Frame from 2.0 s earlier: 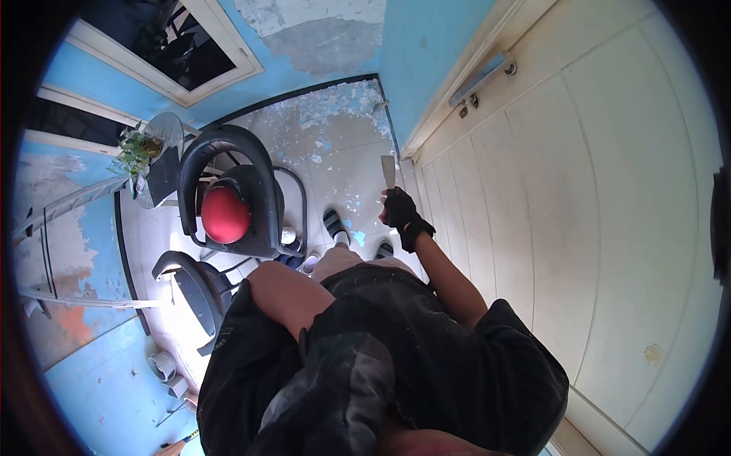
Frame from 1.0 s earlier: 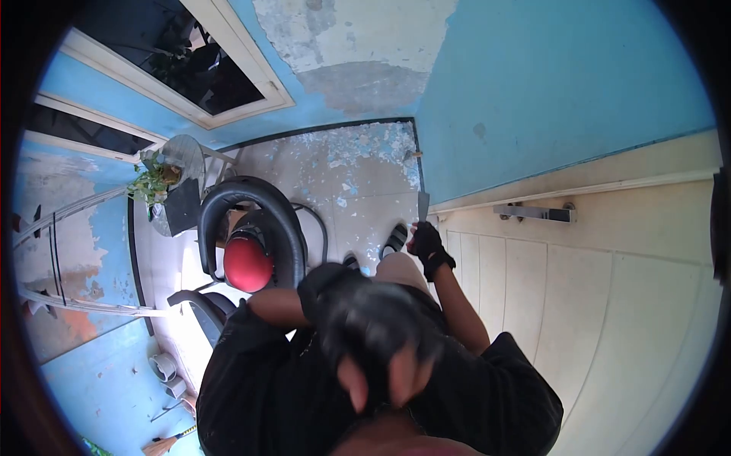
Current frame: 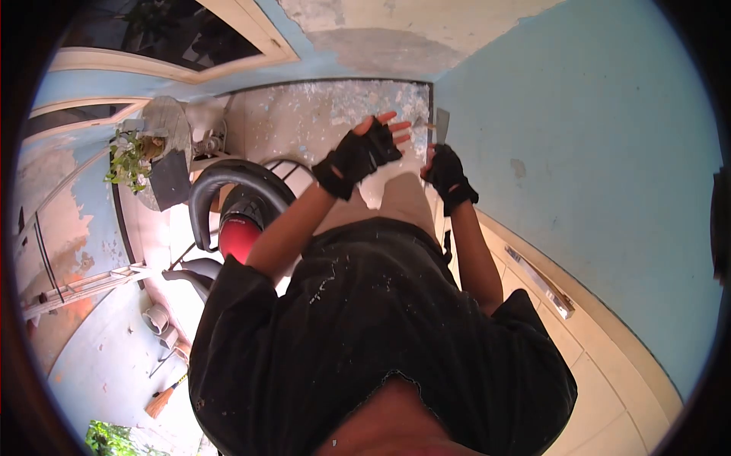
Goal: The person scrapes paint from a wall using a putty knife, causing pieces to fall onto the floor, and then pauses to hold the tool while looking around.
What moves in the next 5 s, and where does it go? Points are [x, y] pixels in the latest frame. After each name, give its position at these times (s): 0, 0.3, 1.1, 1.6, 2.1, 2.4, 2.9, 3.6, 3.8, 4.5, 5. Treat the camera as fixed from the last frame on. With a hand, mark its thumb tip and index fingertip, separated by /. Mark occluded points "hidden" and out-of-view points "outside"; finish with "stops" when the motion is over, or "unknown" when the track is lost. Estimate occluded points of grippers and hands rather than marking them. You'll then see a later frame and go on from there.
metal putty knife with dark handle: [441, 133] [432, 112] [407, 98] [362, 85] [359, 70] [355, 70] [355, 73] [357, 75] [363, 74] [359, 78] [361, 72]
left hand: [368, 114]/[397, 113] [378, 164]/[376, 155] [382, 112]/[385, 114] [368, 82]/[366, 85] [370, 71]/[365, 68] [365, 70]/[363, 69] [363, 75]/[360, 71] [365, 77]/[364, 74] [374, 76]/[375, 76] [370, 79]/[366, 76] [367, 74]/[365, 72]
right hand: [431, 149]/[428, 146] [424, 127]/[421, 127] [415, 103]/[414, 107] [368, 85]/[367, 89] [367, 77]/[365, 76] [365, 76]/[364, 74] [361, 81]/[361, 80] [364, 83]/[364, 82] stops

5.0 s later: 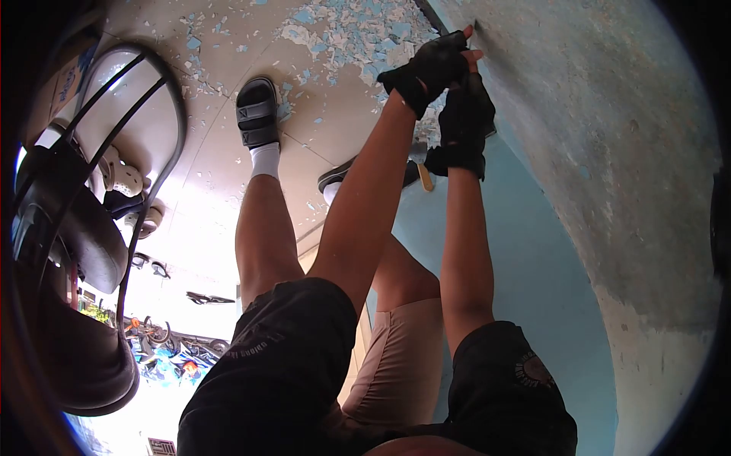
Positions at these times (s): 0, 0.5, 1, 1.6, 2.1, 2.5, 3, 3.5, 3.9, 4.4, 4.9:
metal putty knife with dark handle: [472, 32] [474, 21] [462, 12] [461, 13] [452, 13] [444, 11] [452, 15] [439, 7] [444, 9] [437, 9] [445, 14]
left hand: [478, 55]/[471, 34] [459, 20]/[479, 36] [461, 6]/[469, 32] [461, 9]/[467, 34] [446, 6]/[455, 31] [443, 6]/[449, 30] [448, 8]/[457, 31] outside/[448, 19] [442, 3]/[452, 26] outside/[447, 24] [442, 3]/[453, 27]
right hand: [455, 74]/[464, 61] [457, 68]/[470, 48] [450, 60]/[460, 44] [452, 62]/[457, 48] [438, 61]/[444, 47] [421, 43]/[430, 39] [437, 54]/[443, 45] [435, 37]/[437, 31] [439, 45]/[445, 31] [423, 31]/[433, 29] [433, 35]/[440, 33]

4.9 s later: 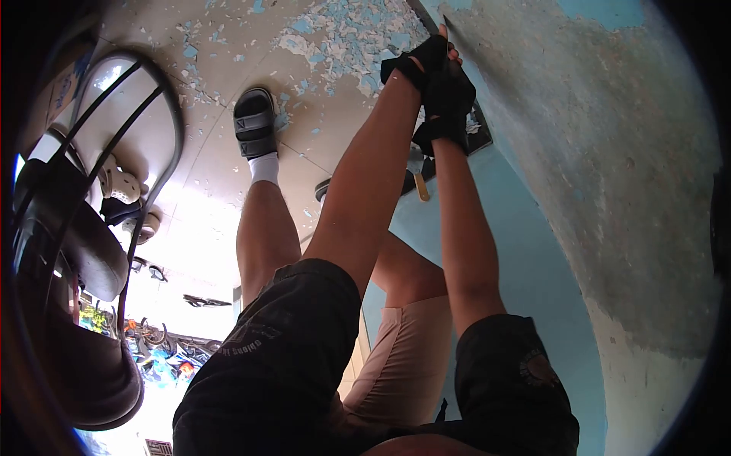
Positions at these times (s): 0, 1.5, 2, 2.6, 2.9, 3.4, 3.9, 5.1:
metal putty knife with dark handle: [445, 28] [479, 30] [470, 18] [488, 16] [464, 8] [470, 28] [439, 5] [459, 39]
left hand: [443, 17]/[454, 41] [472, 27]/[477, 51] [469, 19]/[474, 46] [478, 12]/[484, 41] [458, 8]/[469, 33] [469, 27]/[477, 53] [446, 11]/[452, 30] [412, 43]/[417, 46]
right hand: [433, 52]/[440, 48] [464, 71]/[462, 63] [462, 68]/[458, 61] [477, 61]/[467, 54] [456, 56]/[454, 51] [463, 67]/[463, 58] [436, 47]/[438, 47] [458, 56]/[458, 43]

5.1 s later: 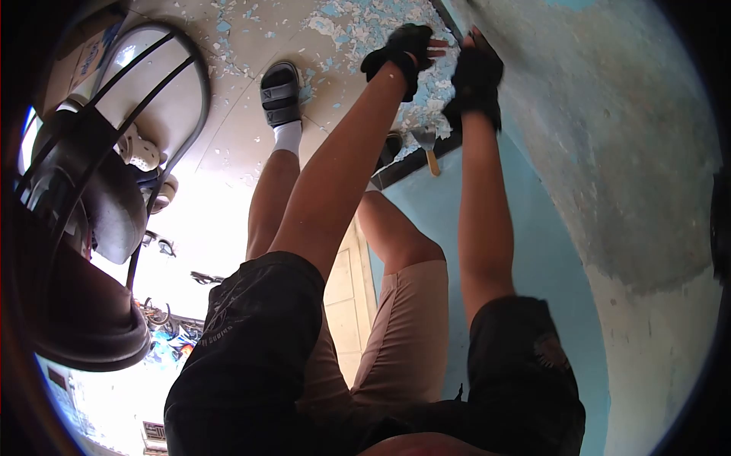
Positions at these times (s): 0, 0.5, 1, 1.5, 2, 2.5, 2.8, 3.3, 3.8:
metal putty knife with dark handle: [469, 25] [502, 57] [493, 66] [487, 65] [493, 80] [452, 127] [414, 152] [416, 153] hidden
left hand: [430, 28]/[434, 31] [369, 71]/[373, 69] [392, 85]/[397, 80] [396, 97]/[400, 95] [409, 104]/[413, 100] [401, 124]/[395, 116] [414, 168]/[417, 166] [397, 178]/[393, 169] [391, 177]/[389, 167]
right hand: [468, 38]/[469, 29] [492, 72]/[495, 64] [487, 78]/[485, 72] [487, 75]/[487, 71] [493, 89]/[492, 87] [438, 143]/[441, 132] [396, 180]/[399, 162] [323, 295]/[336, 270] [360, 431]/[340, 402]

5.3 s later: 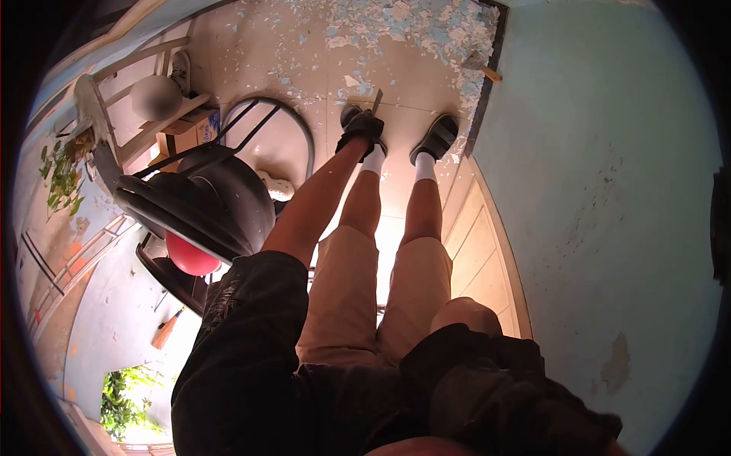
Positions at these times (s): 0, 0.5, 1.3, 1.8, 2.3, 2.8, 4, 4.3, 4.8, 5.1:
metal putty knife with dark handle: [376, 106] [378, 102] [395, 93] [423, 42] [435, 7] outside hidden hidden hidden hidden
left hand: [378, 124]/[376, 132] [384, 115]/[387, 120] [405, 107]/[408, 106] [432, 50]/[442, 55] [447, 17]/[451, 12] outside outside outside outside outside
right hand: outside [465, 281]/[427, 226] [436, 182]/[437, 181] [431, 72]/[431, 73] [434, 25]/[442, 18] outside outside outside outside outside

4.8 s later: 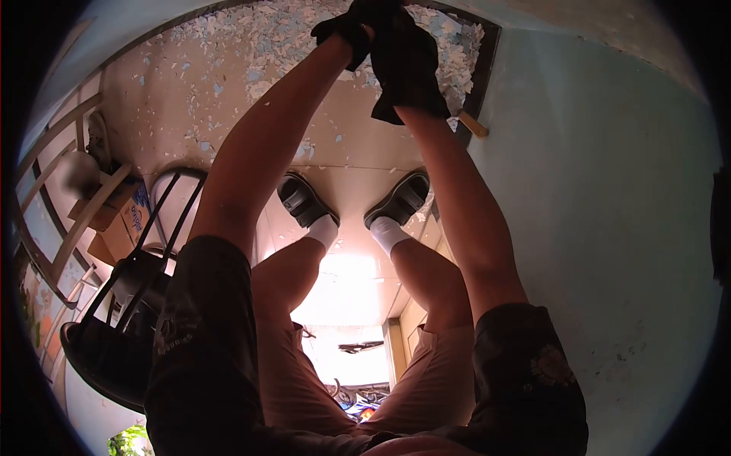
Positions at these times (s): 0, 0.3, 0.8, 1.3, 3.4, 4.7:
left hand: [392, 3]/[396, 3] [402, 15]/[403, 12] [401, 14]/[402, 11] [407, 20]/[408, 16] unknown
right hand: [378, 21]/[380, 15] [374, 18]/[397, 7] [384, 16]/[385, 20] [408, 13]/[405, 11] unknown

